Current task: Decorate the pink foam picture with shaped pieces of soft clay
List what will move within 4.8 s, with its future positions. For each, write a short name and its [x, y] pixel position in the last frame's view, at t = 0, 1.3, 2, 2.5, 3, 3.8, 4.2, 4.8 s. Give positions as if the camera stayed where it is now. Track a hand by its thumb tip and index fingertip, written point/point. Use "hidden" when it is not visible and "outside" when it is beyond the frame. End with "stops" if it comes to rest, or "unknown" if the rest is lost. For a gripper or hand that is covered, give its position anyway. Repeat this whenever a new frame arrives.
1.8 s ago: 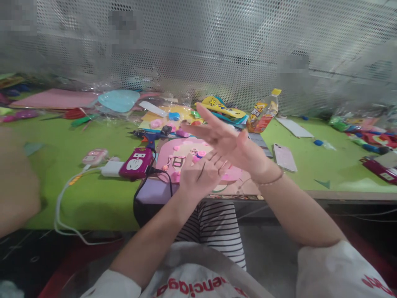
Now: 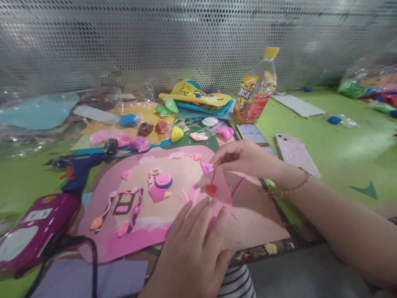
thin dark clay strand: [213, 176] [213, 177] [215, 177] [217, 176] [217, 177] [218, 183] [218, 185] [215, 188]
left hand: [223, 242]/[226, 210] [229, 254]/[228, 217] [232, 257]/[228, 216] [234, 254]/[229, 214] [227, 221]/[216, 204] [228, 217]/[218, 197] [228, 217]/[219, 200] [209, 224]/[211, 214]
right hand: [216, 171]/[211, 167] [218, 173]/[211, 171] [221, 170]/[214, 168] [223, 170]/[214, 168] [224, 169]/[215, 167] [226, 180]/[216, 180] [225, 183]/[216, 186] [222, 187]/[213, 192]

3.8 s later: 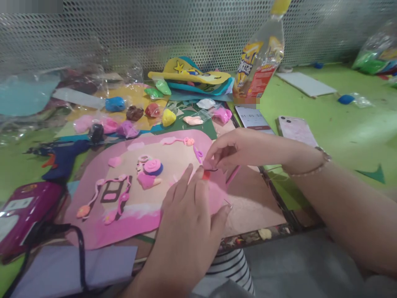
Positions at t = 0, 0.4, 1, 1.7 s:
left hand: [221, 205]/[211, 184] [220, 204]/[211, 188] [199, 212]/[202, 201] [208, 228]/[210, 208]
right hand: [220, 166]/[208, 167] [219, 170]/[209, 173] [215, 174]/[205, 179] [212, 177]/[201, 182]

